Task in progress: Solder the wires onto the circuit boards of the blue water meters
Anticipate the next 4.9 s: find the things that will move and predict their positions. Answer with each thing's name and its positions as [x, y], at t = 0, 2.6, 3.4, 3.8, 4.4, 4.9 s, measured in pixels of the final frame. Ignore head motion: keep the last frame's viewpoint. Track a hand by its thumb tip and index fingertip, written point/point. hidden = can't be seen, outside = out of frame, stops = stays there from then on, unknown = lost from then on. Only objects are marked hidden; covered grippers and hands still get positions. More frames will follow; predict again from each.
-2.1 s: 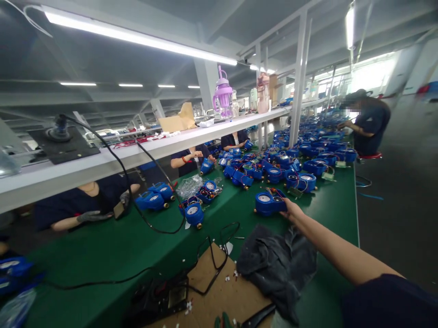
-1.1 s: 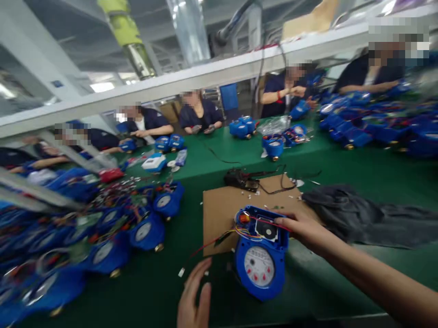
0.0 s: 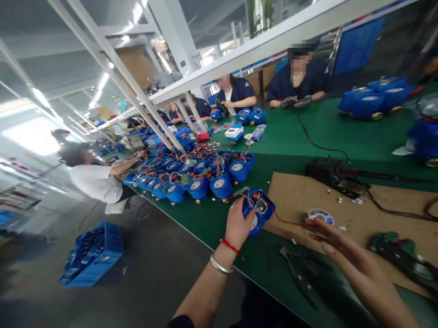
blue water meter: [255, 211] [253, 222] [259, 218] [257, 217] [276, 206] [279, 203]
green circuit board: hidden [278, 201] [291, 210] [295, 224] [322, 211] [315, 210]
left hand: [254, 210]/[248, 197] [269, 210]/[268, 204] [263, 208]/[262, 193] [259, 219]/[247, 199] [281, 208]/[268, 189] [283, 202]/[273, 184]
right hand: [324, 244]/[314, 221] [299, 234]/[293, 221] [298, 220]/[294, 216] [304, 218]/[296, 214] [328, 215]/[320, 203] [327, 216]/[316, 206]

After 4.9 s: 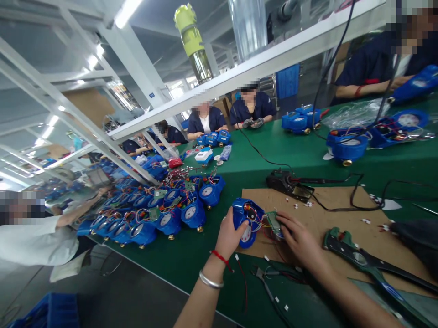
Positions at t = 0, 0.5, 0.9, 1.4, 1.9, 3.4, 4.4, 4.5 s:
black soldering iron: [316, 180] [316, 180] [316, 180] [316, 180] [316, 180] [363, 199] [343, 263] [343, 263]
left hand: [246, 222]/[236, 206] [259, 239]/[259, 224] [271, 237]/[274, 227] [271, 238]/[274, 231] [269, 236]/[272, 240] [267, 242]/[271, 243] stops
right hand: [282, 227]/[274, 219] [282, 228]/[275, 219] [287, 227]/[284, 215] [286, 227]/[278, 227] [281, 231]/[271, 224] [333, 194]/[340, 194] [304, 252]/[303, 245] [305, 252]/[303, 245]

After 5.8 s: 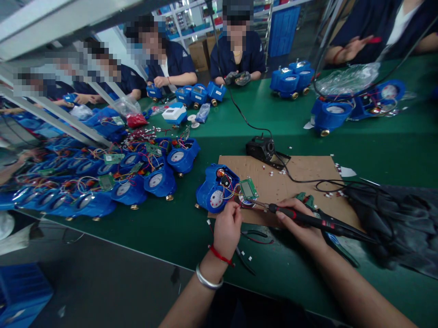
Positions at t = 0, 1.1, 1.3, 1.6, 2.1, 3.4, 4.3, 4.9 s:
blue water meter: [217, 190] [214, 186] [211, 182] [197, 177] [195, 171] [215, 185] [206, 201] [207, 199]
green circuit board: [248, 190] [239, 183] [232, 180] [217, 168] hidden hidden hidden hidden
black soldering iron: [306, 219] [358, 156] [343, 154] [387, 141] outside [294, 151] stops
left hand: [238, 210]/[240, 209] [191, 214]/[194, 209] [187, 207]/[194, 201] [183, 205]/[187, 197] [192, 182]/[183, 169] [209, 198]/[204, 187] [204, 214]/[197, 198] [257, 221]/[266, 213]
right hand: [278, 214]/[279, 209] [328, 150]/[325, 151] [315, 150]/[314, 149] unknown

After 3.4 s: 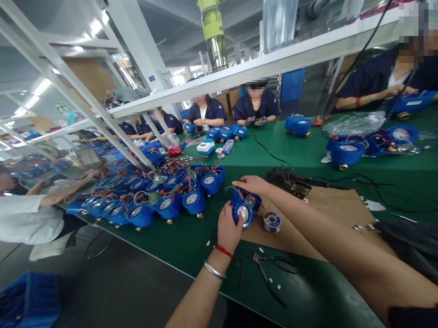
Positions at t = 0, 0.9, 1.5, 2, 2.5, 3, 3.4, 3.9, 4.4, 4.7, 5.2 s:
blue water meter: [244, 206] [237, 218] stops
green and black wire stripper: [344, 244] [344, 244] [348, 247] [350, 250] [299, 222] [323, 237] [317, 245] [324, 251] [343, 235] [351, 242] [351, 242]
spool of solder wire: [272, 221] [272, 221] [272, 221] [272, 221] [272, 221] [272, 221] [272, 221] [272, 221] [272, 221] [272, 221] [274, 209]
left hand: [239, 216]/[235, 206] [236, 230]/[230, 215] [287, 234]/[294, 229] [298, 221]/[297, 220] [299, 223]/[301, 227] [295, 224]/[293, 227] [293, 227]/[292, 233] [285, 225]/[284, 232] [258, 241]/[263, 241] [258, 248]/[265, 248] [271, 241]/[276, 241]
right hand: [235, 185]/[239, 184] [253, 211]/[254, 215] [295, 227]/[284, 211] [380, 277]/[373, 247] [307, 243]/[298, 231] [327, 257]/[309, 250] [326, 268]/[312, 270] [324, 270]/[315, 270] [325, 254]/[315, 234] [273, 248]/[261, 241] [290, 236]/[278, 225]

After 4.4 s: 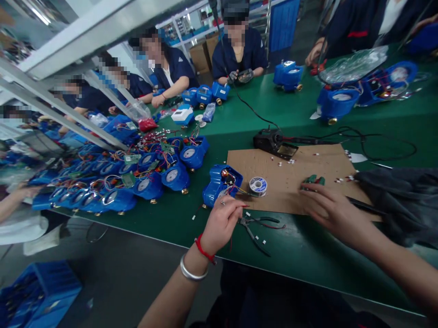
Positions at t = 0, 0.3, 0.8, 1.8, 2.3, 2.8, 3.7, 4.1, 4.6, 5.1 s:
green circuit board: [242, 195] [243, 196] [248, 185] stops
spool of solder wire: [257, 187] [257, 187] [259, 175] stops
red and black wire with white connector: hidden hidden hidden [285, 192] [296, 191] [308, 189] stops
left hand: [241, 210]/[247, 208] [242, 216]/[249, 214] [256, 206]/[261, 205] [263, 200]/[267, 199] [262, 200]/[266, 199] [259, 198]/[261, 197] [262, 200]/[264, 195] [262, 201]/[265, 194] [260, 199]/[265, 199] unknown
right hand: [308, 210]/[299, 193] [258, 212]/[246, 208] [275, 198]/[263, 190] [294, 198]/[296, 202] [283, 198]/[284, 199] [268, 202]/[264, 196] [268, 196]/[267, 187] [265, 198]/[264, 186] [267, 201]/[261, 190] [279, 202]/[266, 193]

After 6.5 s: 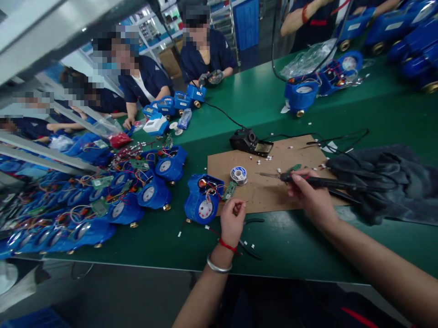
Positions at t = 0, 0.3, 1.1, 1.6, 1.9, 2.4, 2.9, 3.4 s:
black soldering iron: [311, 181] [306, 192] [305, 195] [309, 192] [309, 192] [307, 194] [306, 194] [290, 193]
right hand: [293, 177]/[292, 175] [284, 190]/[285, 192] [283, 193]/[283, 194] [288, 188]/[287, 189] [287, 188]/[286, 189] [283, 191]/[283, 192] [283, 192]/[283, 194] [269, 188]/[264, 180]

